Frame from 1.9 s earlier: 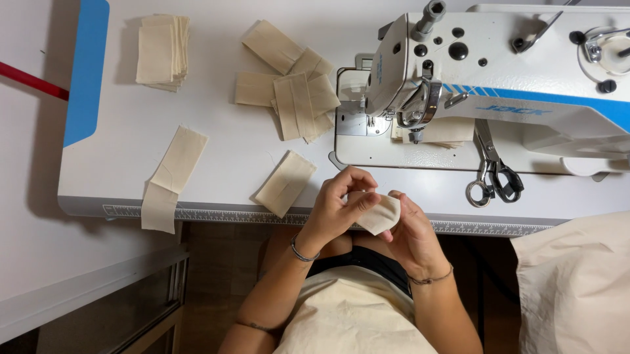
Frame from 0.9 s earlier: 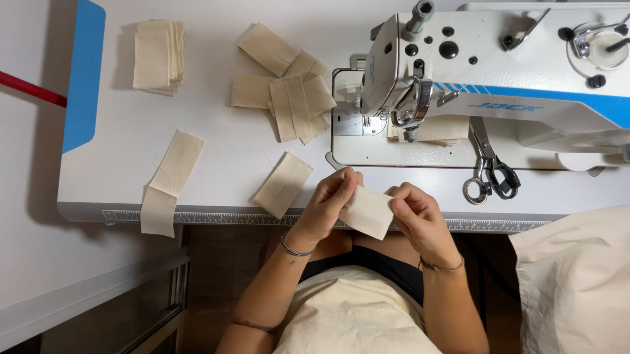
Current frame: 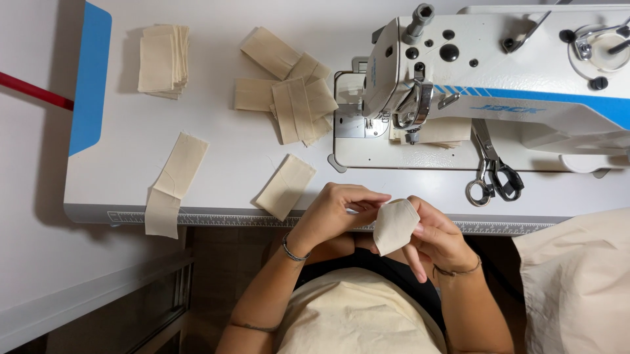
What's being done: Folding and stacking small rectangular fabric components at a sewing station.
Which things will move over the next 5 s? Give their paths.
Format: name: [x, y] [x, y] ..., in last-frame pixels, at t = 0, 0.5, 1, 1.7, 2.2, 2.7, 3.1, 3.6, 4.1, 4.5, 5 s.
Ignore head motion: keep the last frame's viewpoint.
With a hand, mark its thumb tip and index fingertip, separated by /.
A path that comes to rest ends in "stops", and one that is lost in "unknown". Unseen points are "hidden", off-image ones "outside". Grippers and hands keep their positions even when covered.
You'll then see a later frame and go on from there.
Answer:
beige fabric piece: [396, 225] [388, 231] [368, 246] [375, 187] [383, 178] [388, 160] stops
beige fabric piece: [285, 187] [285, 187] [285, 187] [285, 187] [285, 187] [305, 181] [358, 206] [402, 191] [448, 178] [397, 196] [378, 200]
left hand: [381, 213]/[389, 195] [357, 210]/[368, 213] [358, 234]/[357, 237] [369, 190]/[355, 186] [354, 168]/[349, 146] [300, 177]/[295, 173] [349, 187]/[343, 175] [336, 182]/[318, 159] [360, 198]/[336, 206] [386, 210]/[397, 203] [379, 210]/[372, 208]
right hand: [415, 227]/[405, 228] [421, 219]/[417, 216] [405, 220]/[384, 220] [409, 185]/[423, 163] [425, 172]/[429, 156] [411, 184]/[408, 179] [382, 203]/[374, 206] [430, 197]/[425, 200] [465, 202]/[464, 206] [406, 216]/[409, 204] [388, 215]/[396, 204]

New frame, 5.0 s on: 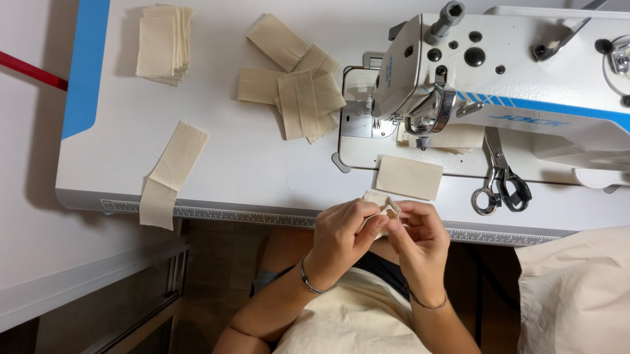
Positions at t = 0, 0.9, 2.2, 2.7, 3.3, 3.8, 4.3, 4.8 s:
beige fabric piece: [382, 207] [396, 215] [379, 216] [383, 210] [394, 191] [410, 168] stops
beige fabric piece: [297, 104] [297, 104] [297, 104] [297, 104] [297, 104] [292, 94] [260, 105] [316, 179]
left hand: [383, 218]/[375, 215] [368, 208]/[367, 193] [367, 201]/[355, 205] [361, 196]/[352, 204] [349, 179]/[344, 164] [300, 128]/[296, 124] [233, 131]/[239, 124] [279, 195]/[287, 192]
right hand: [391, 222]/[399, 211] [414, 230]/[416, 236] [405, 209]/[403, 206] [409, 207]/[428, 176] [423, 197]/[444, 180] [443, 188]/[472, 172] [304, 221]/[332, 171] [296, 289]/[289, 275]

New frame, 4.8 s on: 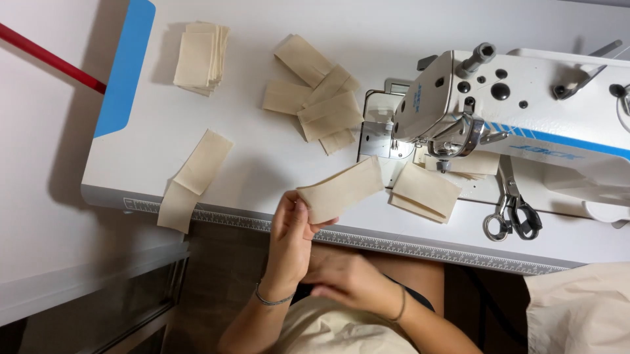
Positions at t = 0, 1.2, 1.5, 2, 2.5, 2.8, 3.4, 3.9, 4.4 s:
beige fabric piece: [341, 190] [420, 216] [418, 200] [385, 223] [383, 235] [406, 213] [388, 228] [388, 246] [381, 252]
left hand: [301, 203]/[308, 201] [404, 231]/[404, 225] [406, 217]/[404, 214] [371, 203]/[372, 210] [372, 196]/[382, 185] [389, 219]/[370, 189] [384, 213]/[388, 211] [367, 207]/[373, 217] [361, 223]/[384, 218]
right hand: [311, 296]/[303, 283] [414, 217]/[423, 205] [392, 225]/[421, 184] [402, 223]/[400, 215] [406, 233]/[394, 242] [427, 223]/[419, 223] [402, 246]/[400, 247] [432, 231]/[429, 227] [424, 236]/[408, 214]

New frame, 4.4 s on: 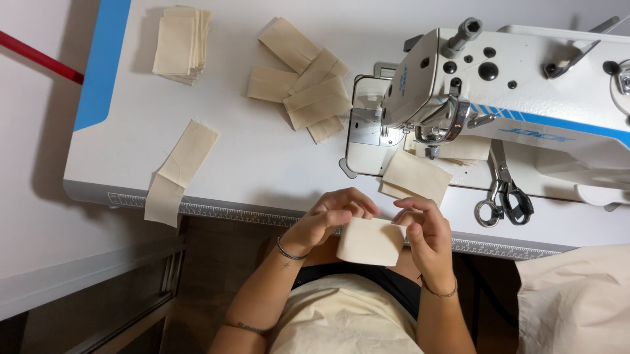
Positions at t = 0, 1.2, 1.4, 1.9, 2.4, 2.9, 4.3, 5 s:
beige fabric piece: [371, 242] [383, 211] [415, 175] [418, 169] stops
beige fabric piece: [317, 103] [317, 103] [317, 103] [323, 97] [323, 130] [361, 197] [380, 215] [377, 220]
left hand: [350, 213]/[374, 207] [362, 190]/[362, 198] [341, 154]/[338, 145] [308, 114]/[302, 97] [316, 151]/[306, 150] [349, 215]/[365, 211] [372, 218]/[372, 206] [358, 211]/[360, 203]
right hand: [415, 224]/[400, 203] [418, 202]/[412, 202] [453, 180]/[469, 168] [447, 186]/[461, 175] [440, 197]/[444, 195] [374, 233]/[383, 217] [402, 213]/[394, 204] [395, 223]/[391, 213]

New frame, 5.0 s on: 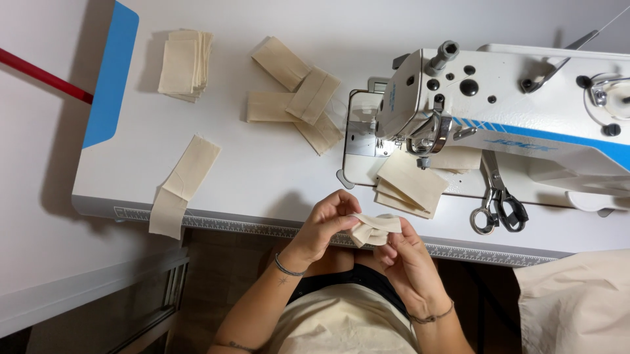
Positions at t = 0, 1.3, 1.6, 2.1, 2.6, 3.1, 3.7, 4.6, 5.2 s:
beige fabric piece: [374, 229] [382, 251] [392, 244] [381, 250] [377, 256] [380, 241] [388, 229] [390, 210] [394, 205]
left hand: [356, 220]/[357, 213] [370, 217]/[378, 211] [372, 217]/[387, 200] [369, 217]/[369, 221] [373, 232]/[359, 235] [379, 238]/[361, 230] [385, 268]/[356, 238] [370, 182]/[363, 194] [363, 181]/[364, 194]
right hand: [392, 232]/[389, 223] [419, 232]/[404, 252] [429, 219]/[415, 247] [412, 242]/[401, 252] [457, 249]/[387, 215] [398, 249]/[397, 238] [404, 236]/[408, 230] [422, 207]/[428, 181] [417, 206]/[423, 187]

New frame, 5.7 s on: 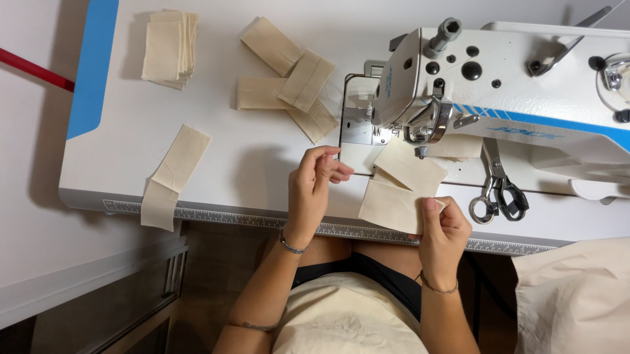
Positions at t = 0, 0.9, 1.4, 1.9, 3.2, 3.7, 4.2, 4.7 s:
beige fabric piece: [394, 206] [409, 165] stops
beige fabric piece: [315, 121] [318, 144] [300, 139] [355, 228] [369, 236] [374, 225] [370, 222] [385, 252]
metal scissors with black handle: [496, 177] [496, 177] [496, 177] [496, 177] [496, 181] [511, 206] [415, 293] [412, 281]
left hand: [326, 157]/[337, 155] [314, 153]/[311, 156] [305, 146]/[301, 146] [344, 205]/[348, 210] [363, 207]/[362, 201] [364, 207]/[366, 182] [370, 203]/[362, 174] [381, 224]/[378, 190]
right hand: [430, 200]/[419, 210] [405, 218]/[414, 210] [386, 214]/[385, 210] [353, 237]/[384, 190] [487, 217]/[509, 194] [496, 233]/[527, 239] [444, 345]/[413, 335] [426, 334]/[406, 318]

